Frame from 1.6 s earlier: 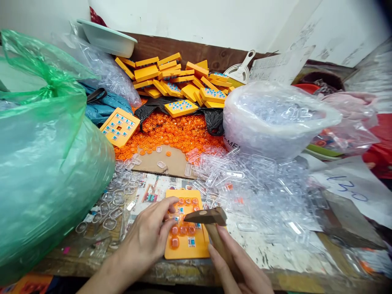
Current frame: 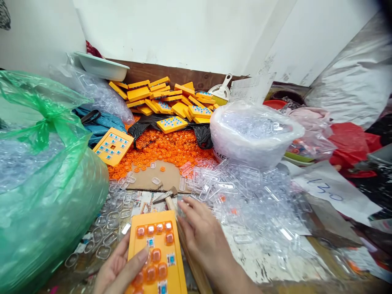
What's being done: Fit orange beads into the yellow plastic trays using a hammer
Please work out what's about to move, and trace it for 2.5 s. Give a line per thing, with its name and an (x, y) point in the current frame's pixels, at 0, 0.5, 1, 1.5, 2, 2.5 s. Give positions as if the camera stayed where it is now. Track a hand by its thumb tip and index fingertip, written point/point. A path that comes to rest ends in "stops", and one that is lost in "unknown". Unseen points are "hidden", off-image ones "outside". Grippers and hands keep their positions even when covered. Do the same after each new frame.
yellow plastic tray with orange beads: (167, 250) (176, 254) (179, 252) (178, 258) (174, 257) (173, 252)
small clear plastic cover: hidden (205, 181) (177, 241) (176, 248) (173, 246) (166, 235)
right hand: (186, 213)/(177, 200) (211, 196)/(203, 188) (190, 242)/(186, 236) (185, 243)/(199, 232) (194, 228)/(198, 212) (216, 190)/(208, 190)

